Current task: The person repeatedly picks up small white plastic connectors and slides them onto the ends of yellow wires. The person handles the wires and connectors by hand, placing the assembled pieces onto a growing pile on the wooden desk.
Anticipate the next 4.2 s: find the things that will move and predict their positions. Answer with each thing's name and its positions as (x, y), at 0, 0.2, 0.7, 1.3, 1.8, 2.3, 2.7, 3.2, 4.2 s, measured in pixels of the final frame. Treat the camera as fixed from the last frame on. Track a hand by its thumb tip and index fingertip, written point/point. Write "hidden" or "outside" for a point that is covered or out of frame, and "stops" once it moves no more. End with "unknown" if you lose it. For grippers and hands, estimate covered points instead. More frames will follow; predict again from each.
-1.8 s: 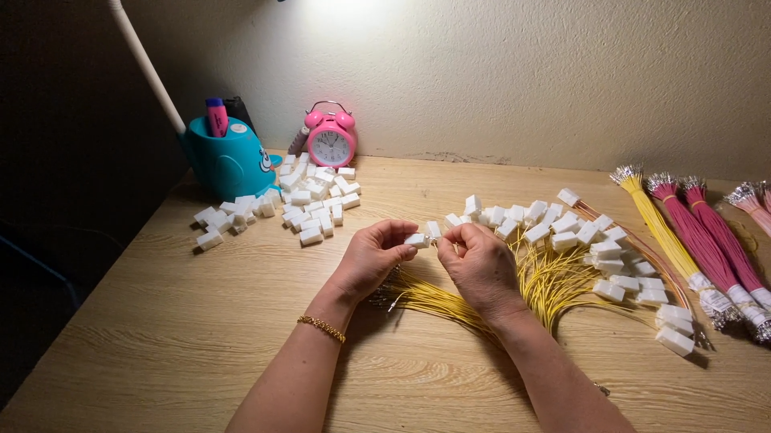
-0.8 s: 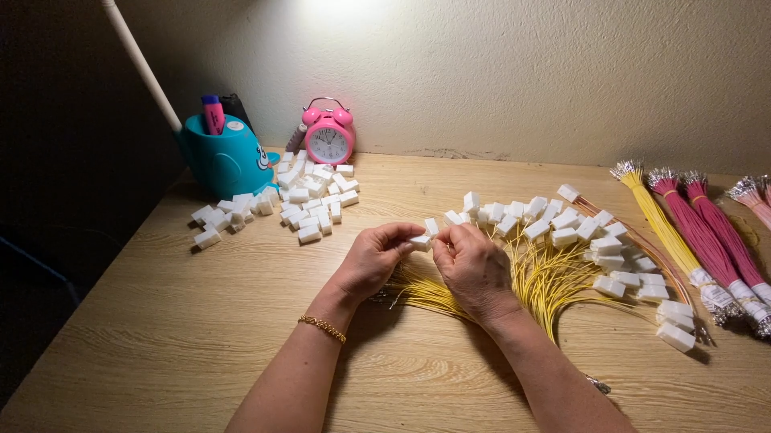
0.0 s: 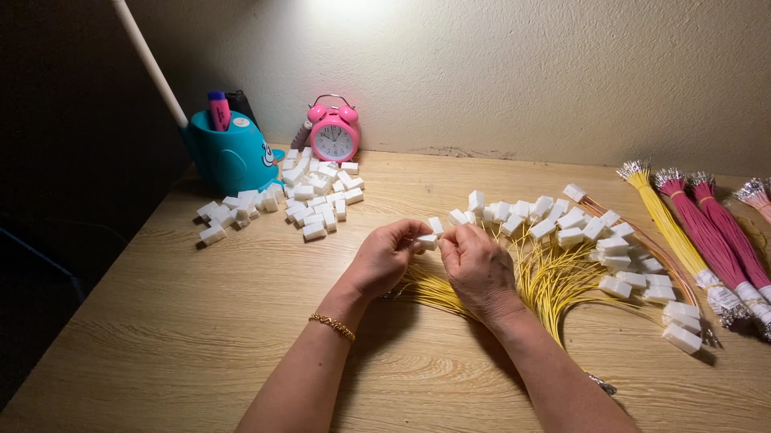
yellow wire with metal tip: hidden hidden hidden hidden hidden (424, 263) (421, 248) (425, 240) (441, 237)
left hand: (422, 244)/(431, 231) (423, 244)/(431, 231) (421, 244)/(430, 229) (421, 240)/(430, 226) (402, 229)/(404, 201) (389, 228)/(401, 204) (395, 222)/(405, 207) (410, 235)/(420, 222) (366, 225)/(358, 197)
right hand: (443, 241)/(446, 245) (445, 239)/(447, 243) (444, 239)/(446, 242) (446, 239)/(448, 242) (477, 233)/(490, 217) (422, 263)/(430, 267) (426, 253)/(429, 260) (431, 247)/(430, 250) (445, 243)/(443, 248)

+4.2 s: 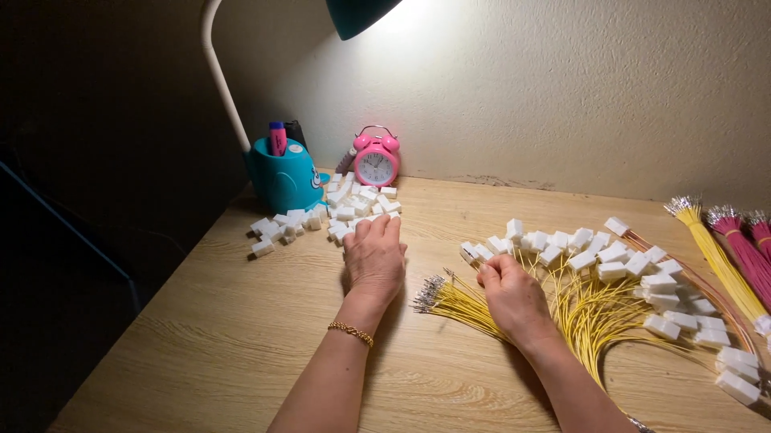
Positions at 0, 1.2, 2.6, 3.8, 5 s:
white plastic connector: (390, 218) (443, 242) (458, 251) (461, 255) (463, 258)
left hand: (404, 247)/(398, 220) (441, 243)/(438, 235) (460, 254)/(463, 241) (461, 256)/(465, 247) (462, 259)/(469, 250)

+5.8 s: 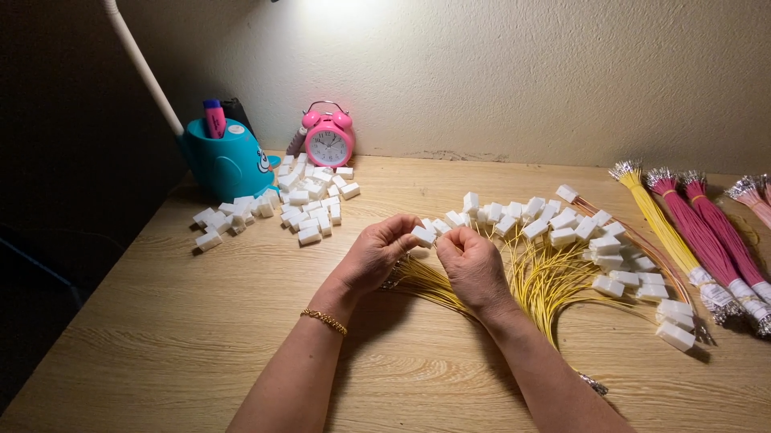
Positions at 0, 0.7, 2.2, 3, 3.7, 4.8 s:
yellow wire with metal tip: hidden hidden (423, 260) (422, 253) (432, 242) (425, 248)
left hand: (425, 238)/(430, 230) (421, 233)/(427, 226) (399, 256)/(409, 247) (409, 251)/(414, 240) (407, 258)/(402, 257) (416, 241)/(419, 243)
right hand: (437, 246)/(437, 250) (436, 242)/(438, 246) (437, 263)/(443, 272) (431, 258)/(434, 265) (438, 250)/(438, 257) (432, 250)/(431, 249)

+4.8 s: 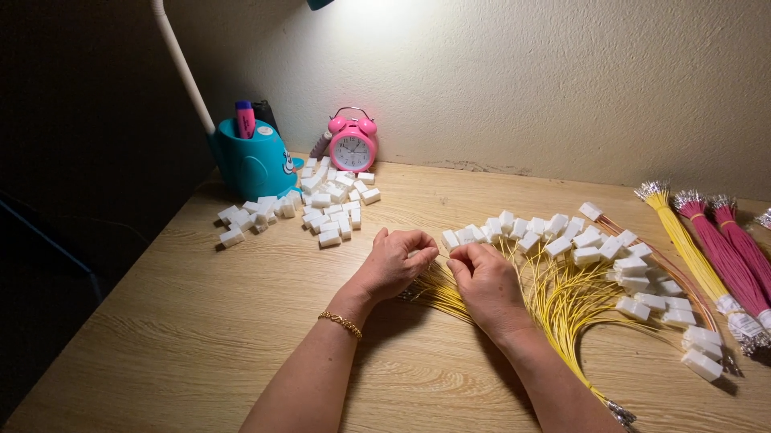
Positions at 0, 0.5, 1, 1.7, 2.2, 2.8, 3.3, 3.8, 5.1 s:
white plastic connector: (355, 219) (355, 219) hidden hidden (422, 225) (431, 225) (432, 229) (424, 226) (425, 224)
yellow wire with metal tip: (446, 257) (450, 250) stops
left hand: (437, 251)/(439, 252) (422, 233)/(417, 225) (398, 238)/(369, 221) (400, 235)/(401, 214) (424, 226)/(421, 211) (421, 228)/(425, 217) (424, 224)/(423, 219) (417, 220)/(420, 211) (422, 228)/(420, 210)
right hand: (453, 260)/(452, 259) (458, 255)/(457, 260) (462, 255)/(462, 259) stops

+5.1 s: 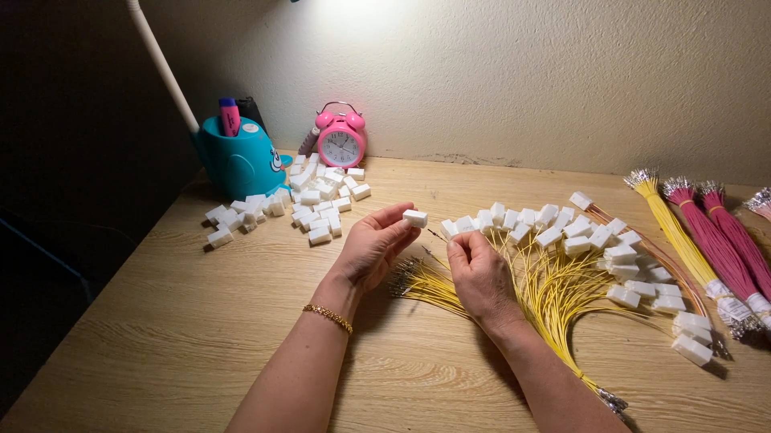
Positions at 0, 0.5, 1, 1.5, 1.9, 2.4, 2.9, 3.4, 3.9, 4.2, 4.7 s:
white plastic connector: (414, 218) (414, 215) (417, 220) (420, 224) (422, 223) (422, 229) (430, 235) (430, 237) (435, 242) stops
left hand: (412, 222)/(410, 204) (412, 225)/(410, 206) (416, 227)/(413, 209) (414, 225)/(415, 209) (417, 221)/(419, 213) (423, 236)/(425, 215) (428, 244)/(431, 222) (429, 245)/(432, 226) (434, 251)/(437, 230) (435, 254)/(440, 235) (435, 249)/(442, 234)

